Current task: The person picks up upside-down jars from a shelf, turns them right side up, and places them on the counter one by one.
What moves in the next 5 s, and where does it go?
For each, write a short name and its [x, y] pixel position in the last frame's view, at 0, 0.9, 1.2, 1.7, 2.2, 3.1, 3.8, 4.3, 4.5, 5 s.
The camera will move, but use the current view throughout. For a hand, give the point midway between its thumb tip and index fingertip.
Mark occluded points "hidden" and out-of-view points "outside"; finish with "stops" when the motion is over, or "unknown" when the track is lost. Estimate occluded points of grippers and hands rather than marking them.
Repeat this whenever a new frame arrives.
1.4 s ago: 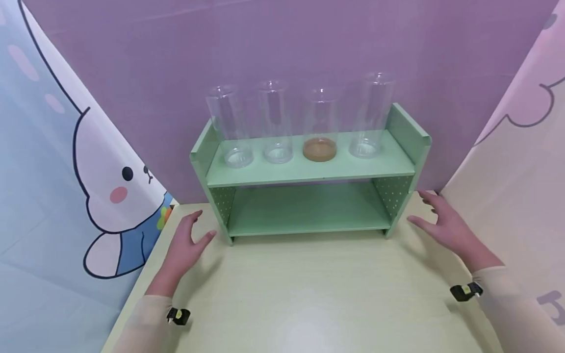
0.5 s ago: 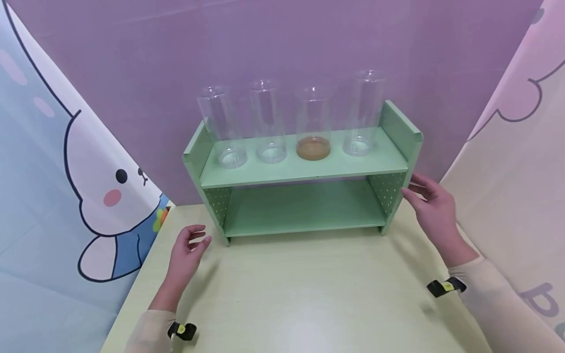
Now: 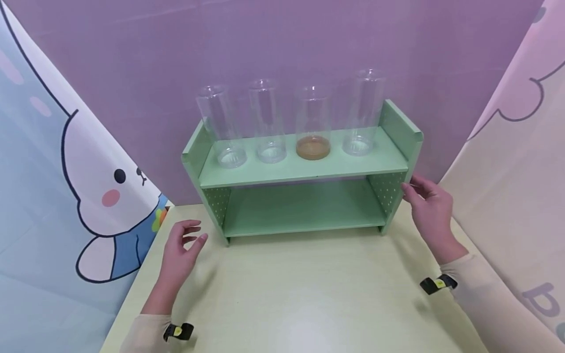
clear plastic jar with translucent lid: [222, 126] [222, 126] [222, 126] [222, 126] [222, 125] [229, 133] [260, 171] [281, 195] [287, 205] [295, 222]
left hand: [200, 228] [223, 173] [221, 154] [218, 132] [216, 126] [222, 134] [253, 173] [275, 202] [281, 210] [288, 224]

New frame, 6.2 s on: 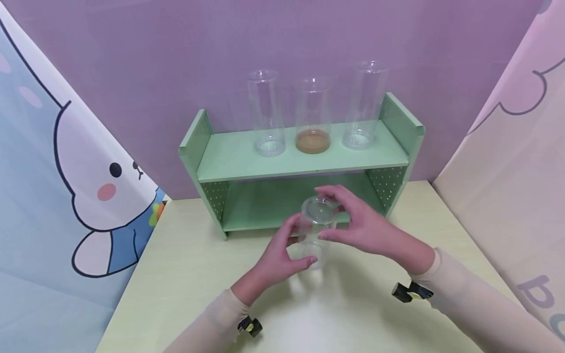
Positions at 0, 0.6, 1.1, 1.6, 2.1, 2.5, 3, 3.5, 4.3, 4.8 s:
clear plastic jar with translucent lid: [316, 233] [321, 232] [325, 222] [317, 218] [308, 220] [305, 223] [304, 226] [305, 229] [306, 232] [288, 236]
left hand: [310, 236] [314, 241] [311, 241] [289, 226] [281, 211] [285, 206] [291, 204] [299, 206] [305, 211] [290, 216]
right hand: [316, 213] [319, 212] [330, 204] [343, 213] [330, 231] [324, 236] [318, 241] [309, 247] [307, 247] [311, 245]

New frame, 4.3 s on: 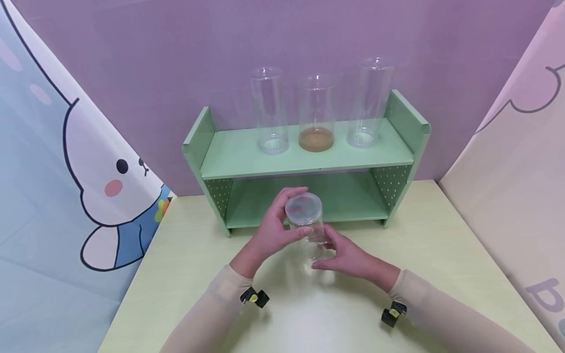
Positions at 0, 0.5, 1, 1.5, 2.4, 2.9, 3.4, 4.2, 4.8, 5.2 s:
clear plastic jar with translucent lid: [308, 230] [290, 234] [265, 228] [246, 227] [244, 229] stops
left hand: [307, 209] [292, 214] [265, 213] [244, 211] [241, 215] [242, 219] [242, 217] [249, 148] [260, 110] [264, 113]
right hand: [309, 245] [314, 243] [319, 242] [323, 243] stops

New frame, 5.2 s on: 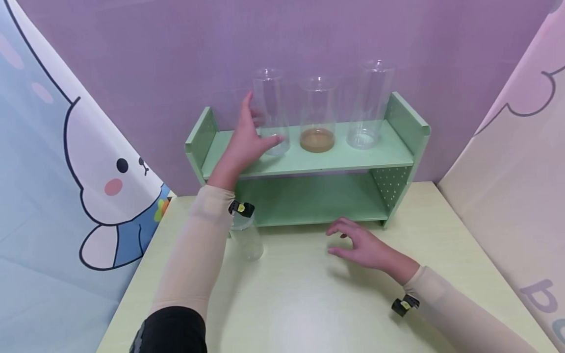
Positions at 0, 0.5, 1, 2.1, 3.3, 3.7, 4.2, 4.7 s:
clear plastic jar with translucent lid: [271, 112] [269, 113] [269, 122] [293, 192] [312, 234] [317, 238] [320, 242] [323, 240]
left hand: [266, 113] [268, 115] [268, 125] [292, 201] [309, 238] [313, 245] [317, 248] [318, 249]
right hand: [326, 245] [327, 244] [328, 244] [334, 233] [338, 217] [332, 218] [324, 226] [324, 224]

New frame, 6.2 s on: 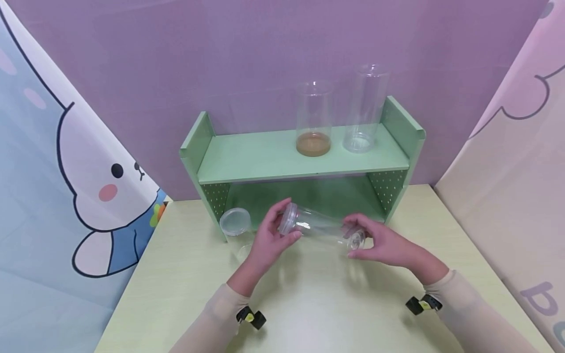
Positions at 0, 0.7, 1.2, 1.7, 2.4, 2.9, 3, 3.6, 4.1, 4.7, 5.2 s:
clear plastic jar with translucent lid: [320, 227] [318, 232] [319, 233] [319, 233] [320, 233] [319, 235] [318, 236] [319, 240] stops
left hand: [294, 217] [307, 208] [315, 210] [319, 210] [321, 211] [321, 212] [321, 213] [320, 216] [287, 202] [201, 181] [192, 178]
right hand: [344, 239] [331, 252] [325, 255] [319, 252] [316, 246] [319, 241] stops

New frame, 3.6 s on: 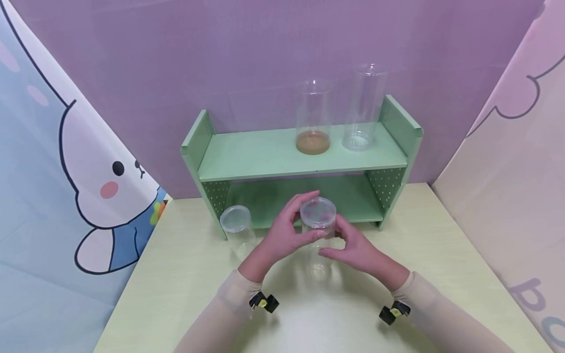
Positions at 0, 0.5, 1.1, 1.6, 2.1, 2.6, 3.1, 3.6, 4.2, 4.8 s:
clear plastic jar with translucent lid: [319, 237] [319, 238] [320, 239] [319, 240] [315, 236] [290, 231] [279, 228] [277, 231] stops
left hand: [320, 213] [288, 199] [202, 179] [193, 176] stops
right hand: [317, 234] [318, 236] [318, 236] [318, 237] [313, 234] [289, 230] [278, 228] [277, 234] [275, 237] [279, 235]

